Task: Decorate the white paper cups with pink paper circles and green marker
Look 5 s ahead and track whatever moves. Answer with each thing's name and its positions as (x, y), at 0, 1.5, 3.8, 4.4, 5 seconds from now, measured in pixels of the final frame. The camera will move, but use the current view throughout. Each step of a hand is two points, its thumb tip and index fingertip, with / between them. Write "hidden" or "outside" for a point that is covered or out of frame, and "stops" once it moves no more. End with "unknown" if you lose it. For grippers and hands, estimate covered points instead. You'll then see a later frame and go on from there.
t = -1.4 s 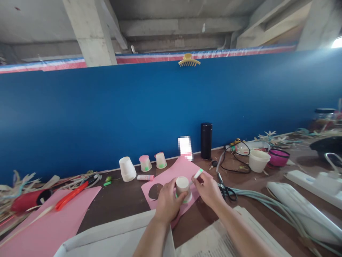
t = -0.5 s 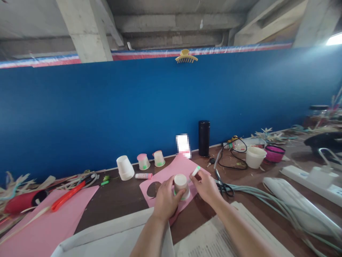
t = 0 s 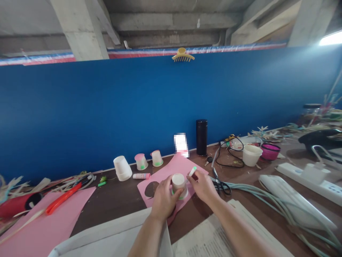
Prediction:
white and green marker: (192, 173) (190, 187) hidden (197, 163) (169, 168)
right hand: (189, 176)/(190, 177) (190, 190)/(192, 193) unknown

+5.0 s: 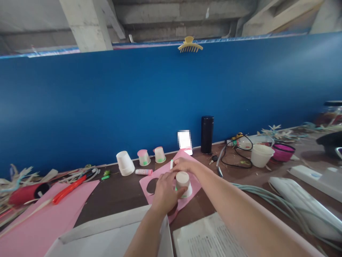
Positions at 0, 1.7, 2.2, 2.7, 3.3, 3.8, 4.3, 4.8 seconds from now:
white and green marker: (172, 165) hidden (165, 170) (165, 170) (165, 169) (169, 166) (173, 163) (177, 163)

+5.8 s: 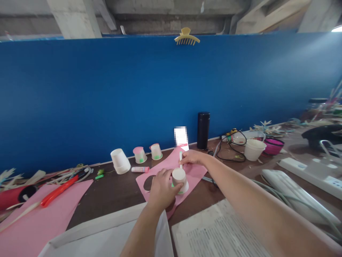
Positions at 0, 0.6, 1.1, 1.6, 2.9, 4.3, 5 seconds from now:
white paper cup with green mark: (180, 180) (176, 176) (155, 166) (160, 165) (118, 178) (116, 190) (116, 190)
white and green marker: (181, 158) (184, 152) (208, 152) (209, 161) (221, 163) (224, 172) (224, 172)
left hand: (180, 183)/(177, 173) (176, 177)/(171, 169) (157, 168)/(147, 163) (162, 170)/(153, 162) (126, 176)/(110, 177) (156, 183)/(157, 185) (151, 171)/(151, 173)
right hand: (180, 164)/(184, 163) (183, 151)/(186, 152) (205, 148)/(206, 151) (206, 159)/(209, 160) (220, 161)/(224, 161) (186, 191)/(183, 184) (190, 179)/(187, 180)

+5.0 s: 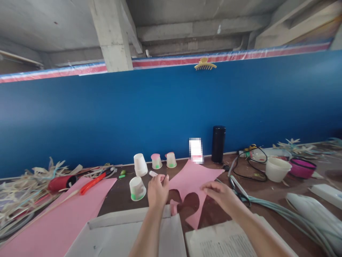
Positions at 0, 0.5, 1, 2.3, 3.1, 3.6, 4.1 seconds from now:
pink paper sheet with round holes: (189, 184) (204, 195) (188, 186) (178, 190) (178, 184) (188, 187) (190, 180)
black-handled scissors: (237, 193) hidden hidden (216, 177) (203, 188) (210, 183) (212, 181)
left hand: (168, 177)/(167, 179) (170, 174)/(179, 183) unknown
right hand: (205, 189)/(202, 190) (223, 190)/(223, 195) (210, 177)/(207, 177) (212, 180)/(211, 174) (195, 190)/(196, 187) (203, 185)/(202, 176) (205, 182)/(205, 174)

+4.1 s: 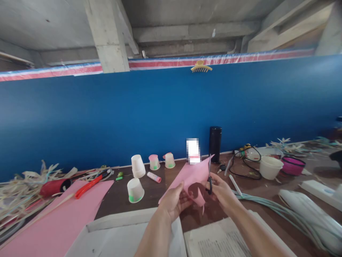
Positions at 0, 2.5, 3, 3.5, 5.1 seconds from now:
pink paper sheet with round holes: (188, 180) hidden hidden (174, 183) (177, 182)
black-handled scissors: (209, 180) (191, 194) (191, 193) (192, 192) (194, 193)
right hand: (203, 182)/(203, 174) (186, 197)/(181, 195) (186, 196)/(184, 195) (186, 193)/(185, 195) (189, 190)/(188, 196)

